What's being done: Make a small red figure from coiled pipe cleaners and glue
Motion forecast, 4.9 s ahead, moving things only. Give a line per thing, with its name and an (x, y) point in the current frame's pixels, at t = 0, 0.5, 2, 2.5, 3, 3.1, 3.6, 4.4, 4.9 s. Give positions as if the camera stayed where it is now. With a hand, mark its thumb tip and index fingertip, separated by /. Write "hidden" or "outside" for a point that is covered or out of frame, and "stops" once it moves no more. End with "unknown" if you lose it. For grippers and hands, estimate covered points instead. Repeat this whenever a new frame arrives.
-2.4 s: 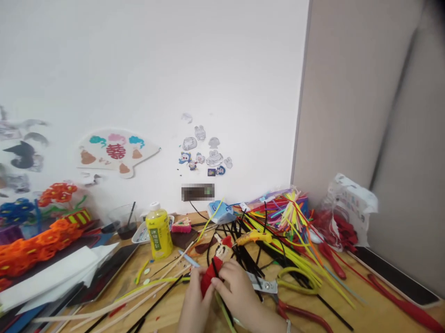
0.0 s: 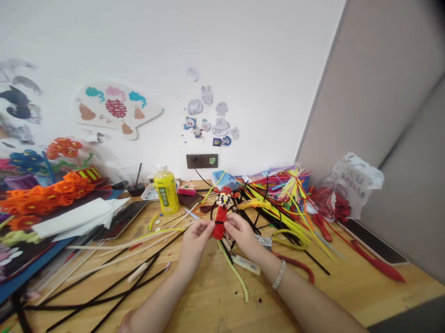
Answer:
red pipe cleaner figure: (222, 215) (220, 214) (220, 215) (218, 214) (225, 224) (227, 226) (226, 216) (224, 220) (224, 219)
black pipe cleaner: (220, 223) (219, 223) (217, 223) (218, 225) (223, 234) (224, 236) (218, 222) (218, 227) (218, 226)
left hand: (216, 224)/(215, 227) (213, 227)/(215, 224) (220, 233)/(220, 223) (222, 227)/(224, 220) (223, 239)/(230, 240) (222, 238)/(229, 244) (221, 229)/(222, 220) (217, 225)/(222, 224) (218, 224)/(216, 219)
right hand: (223, 223)/(222, 223) (223, 225)/(219, 223) (220, 229)/(219, 224) (224, 226)/(220, 222) (227, 234)/(219, 231) (227, 235)/(222, 234) (221, 224)/(220, 224) (220, 228)/(218, 226) (220, 229)/(217, 226)

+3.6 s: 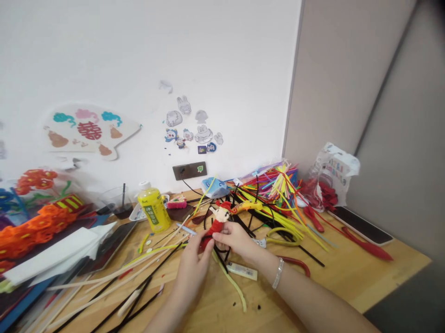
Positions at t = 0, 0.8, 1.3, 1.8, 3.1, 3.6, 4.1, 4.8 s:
left hand: (212, 240)/(213, 231) (207, 237)/(213, 235) (208, 236)/(207, 231) (211, 236)/(211, 241) (214, 241)/(218, 242) (214, 242)/(213, 230) unknown
right hand: (211, 236)/(212, 236) (209, 240)/(209, 238) (211, 241)/(208, 238) (210, 244)/(208, 241) (213, 242)/(216, 248) (211, 239)/(213, 245) (211, 241)/(206, 243) (212, 240)/(214, 251)

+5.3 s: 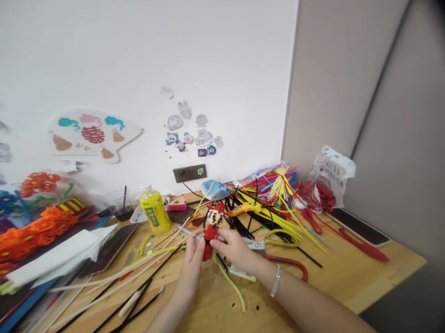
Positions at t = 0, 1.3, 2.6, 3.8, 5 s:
left hand: (205, 237)/(205, 234) (209, 241)/(207, 234) (207, 241)/(204, 235) (209, 239)/(209, 236) (211, 243)/(217, 244)

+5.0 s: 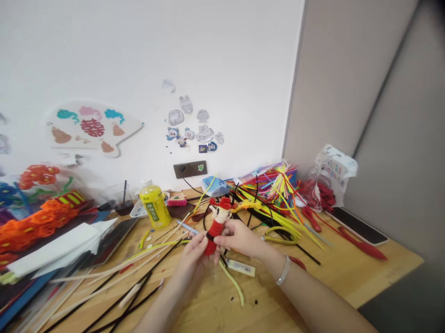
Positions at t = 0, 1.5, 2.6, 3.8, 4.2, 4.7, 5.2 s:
red pipe cleaner figure: (216, 228) (210, 224) (214, 228) (213, 225) (211, 235) (199, 229) (204, 234)
black pipe cleaner: (210, 237) (207, 234) (211, 237) (209, 233) (216, 245) (210, 228) (215, 226)
left hand: (212, 239)/(217, 239) (212, 234)/(213, 239) (210, 234)/(213, 241) (212, 235)/(212, 235) (216, 240)/(219, 237) (209, 232)/(207, 231) (215, 235)/(211, 234)

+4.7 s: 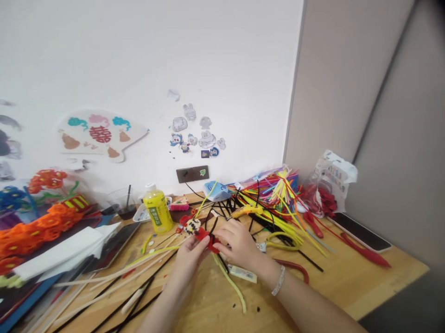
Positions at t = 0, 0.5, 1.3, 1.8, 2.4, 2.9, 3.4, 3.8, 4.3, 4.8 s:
red pipe cleaner figure: (201, 234) (206, 238) (198, 238) (201, 241) (203, 251) (209, 257) (215, 243) stops
black pipe cleaner: (212, 233) (217, 231) (208, 228) (211, 235) (207, 239) (211, 246) (210, 238) (208, 235) (209, 236) (211, 240)
left hand: (211, 237)/(209, 236) (217, 240)/(213, 239) (211, 241)/(206, 240) (212, 239)/(210, 239) (198, 230)/(201, 227) (216, 244)/(220, 248) (220, 238)/(218, 237) (216, 238)/(214, 235) (218, 236)/(215, 229) (218, 236)/(217, 231)
right hand: (214, 245)/(213, 239) (223, 229)/(220, 237) (212, 251)/(205, 245) (216, 248)/(210, 240) (213, 250)/(209, 245) (218, 246)/(212, 246) (217, 239)/(215, 232) (216, 238)/(214, 237) (219, 233)/(219, 236) (219, 234)/(217, 237)

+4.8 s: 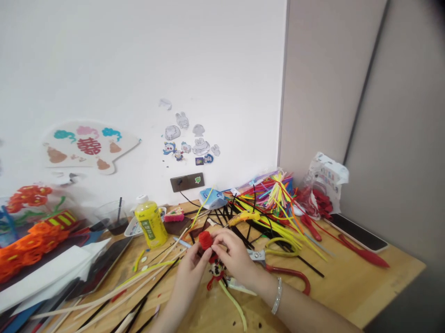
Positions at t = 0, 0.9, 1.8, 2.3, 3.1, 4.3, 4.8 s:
red pipe cleaner figure: (210, 253) (198, 250) (204, 254) (205, 255) (205, 256) (206, 260) (206, 260)
black pipe cleaner: (207, 252) (199, 250) (203, 252) (205, 253) (205, 253) (213, 260) (213, 258)
yellow hot glue gun: (244, 217) (240, 214) (229, 218) (224, 221) (225, 220) (243, 209) (243, 209)
left hand: (214, 247)/(214, 242) (195, 254)/(201, 244) (196, 250)/(202, 240) (197, 251)/(205, 242) (197, 251)/(206, 242) (209, 260)/(210, 250) (211, 265)/(210, 253)
right hand: (216, 245)/(214, 249) (245, 215)/(248, 215) (236, 231)/(240, 217) (234, 232)/(238, 219) (236, 230)/(238, 219) (215, 260)/(212, 252) (219, 256)/(216, 260)

